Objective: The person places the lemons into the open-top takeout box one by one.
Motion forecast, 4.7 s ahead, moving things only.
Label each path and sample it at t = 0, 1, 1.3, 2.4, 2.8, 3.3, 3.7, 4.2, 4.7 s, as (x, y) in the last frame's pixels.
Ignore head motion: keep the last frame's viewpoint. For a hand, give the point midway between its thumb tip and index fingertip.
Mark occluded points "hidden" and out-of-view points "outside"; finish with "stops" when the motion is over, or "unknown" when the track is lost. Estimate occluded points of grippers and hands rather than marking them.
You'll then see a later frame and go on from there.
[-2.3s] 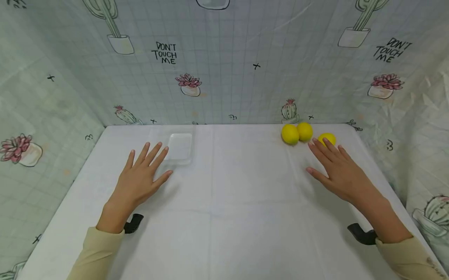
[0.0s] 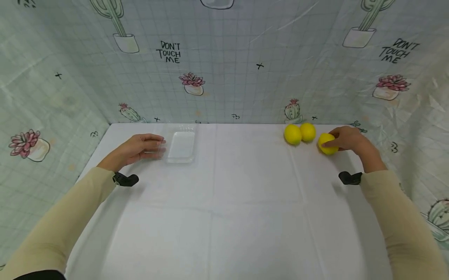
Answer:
yellow lemon: (328, 144) (304, 137) (288, 136) (248, 137) (227, 134) (197, 126) (185, 121) (179, 122) (178, 128)
right hand: (326, 141) (300, 136) (285, 136) (243, 136) (224, 133) (192, 124) (180, 119) (175, 120) (173, 124)

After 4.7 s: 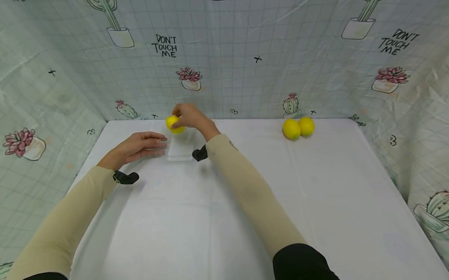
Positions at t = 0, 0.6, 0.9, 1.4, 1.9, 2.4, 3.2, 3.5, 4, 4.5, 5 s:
yellow lemon: (175, 124) (182, 147) stops
yellow lemon: (291, 129) (291, 129) (291, 129) (291, 129) (291, 129) (292, 129) (289, 130) (287, 133) (286, 136) (284, 136) (283, 131)
right hand: (170, 120) (188, 115) (212, 119) (255, 131) (290, 123) (296, 125) (286, 129) (285, 131) (284, 134) (282, 136) (280, 131)

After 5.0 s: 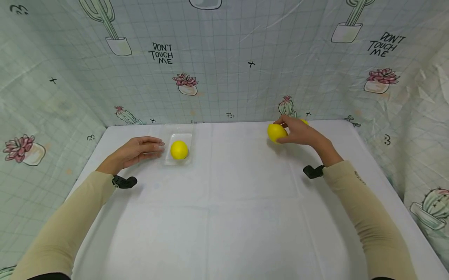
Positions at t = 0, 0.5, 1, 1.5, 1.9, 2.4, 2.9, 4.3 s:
yellow lemon: (277, 133) (271, 130) (270, 129) (266, 129) (257, 127) (243, 126) (227, 126) (187, 123)
right hand: (275, 133) (267, 129) (267, 126) (262, 129) (253, 127) (239, 126) (222, 125) (181, 121)

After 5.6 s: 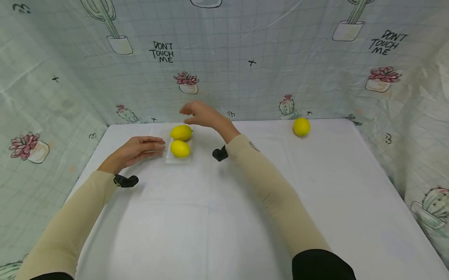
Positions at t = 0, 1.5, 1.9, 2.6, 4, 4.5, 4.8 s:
yellow lemon: (302, 127) (302, 127) (300, 128) (299, 130) (293, 134) (284, 133) (278, 134)
right hand: (180, 117) (299, 120) (299, 125) (297, 129) (290, 134) (281, 133) (274, 134)

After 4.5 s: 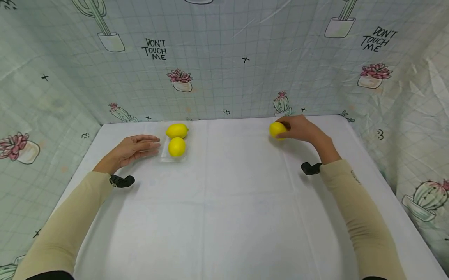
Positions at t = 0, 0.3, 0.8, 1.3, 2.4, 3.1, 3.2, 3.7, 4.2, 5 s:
yellow lemon: (278, 130) (272, 131) (258, 132) (245, 131) (219, 130) (202, 128) (200, 127) (189, 123) (181, 121) (176, 123)
right hand: (276, 130) (269, 131) (255, 132) (242, 131) (215, 130) (197, 127) (195, 127) (185, 123) (176, 120) (172, 123)

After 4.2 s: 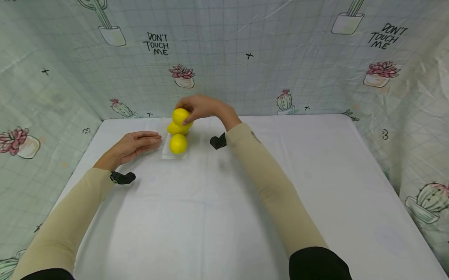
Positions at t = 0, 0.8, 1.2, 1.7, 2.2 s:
yellow lemon: (182, 118) (178, 120) (180, 135) stops
right hand: (178, 117) (173, 120) (172, 125) (174, 131) (184, 128)

